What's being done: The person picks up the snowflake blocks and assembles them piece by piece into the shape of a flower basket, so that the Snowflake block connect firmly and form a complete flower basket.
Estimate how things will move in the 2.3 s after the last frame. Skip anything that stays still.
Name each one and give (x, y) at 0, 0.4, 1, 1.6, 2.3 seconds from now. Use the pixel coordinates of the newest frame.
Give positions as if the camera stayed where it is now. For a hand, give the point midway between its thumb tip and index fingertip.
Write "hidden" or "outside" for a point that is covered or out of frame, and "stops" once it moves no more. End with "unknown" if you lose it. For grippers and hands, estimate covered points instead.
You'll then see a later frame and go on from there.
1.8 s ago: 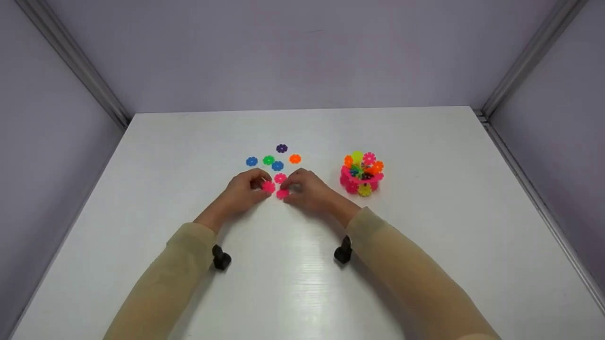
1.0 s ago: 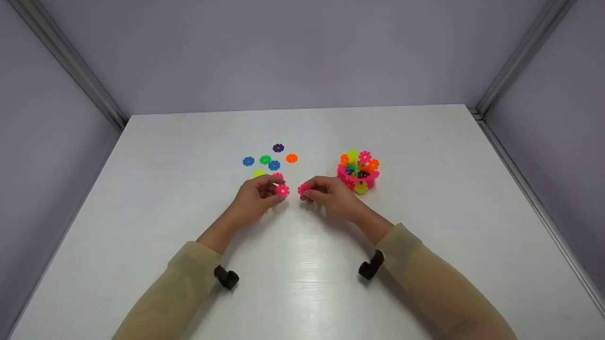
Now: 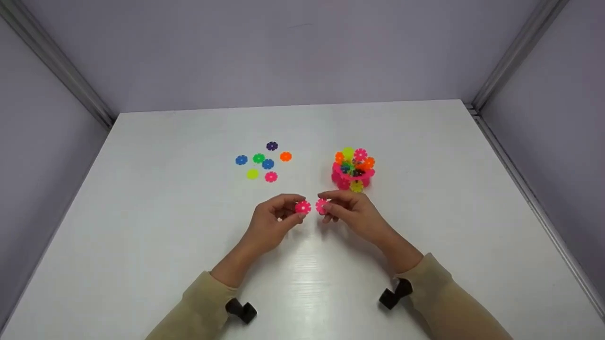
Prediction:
pink snowflake block: (302, 208) (305, 210) (307, 215) (310, 213) (320, 209)
left hand: (306, 206) (308, 208) (310, 212) (311, 210) (273, 175)
right hand: (323, 201) (319, 206) (318, 211) (316, 212) (326, 209)

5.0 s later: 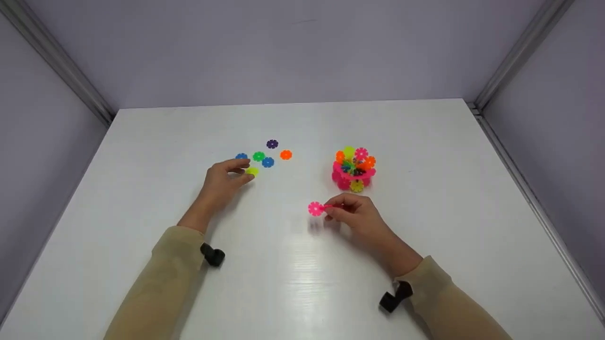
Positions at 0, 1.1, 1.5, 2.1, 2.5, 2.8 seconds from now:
yellow snowflake block: (251, 172) (295, 204) (304, 212) stops
left hand: (255, 169) (297, 201) (306, 211) (308, 213) stops

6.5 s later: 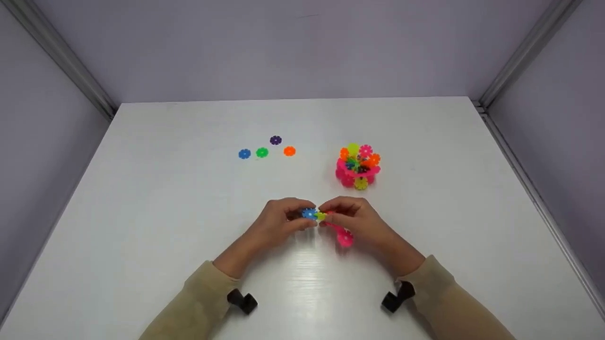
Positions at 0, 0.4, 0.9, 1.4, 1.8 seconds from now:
blue snowflake block: (244, 153) (244, 153) (244, 153) (245, 154) (250, 164)

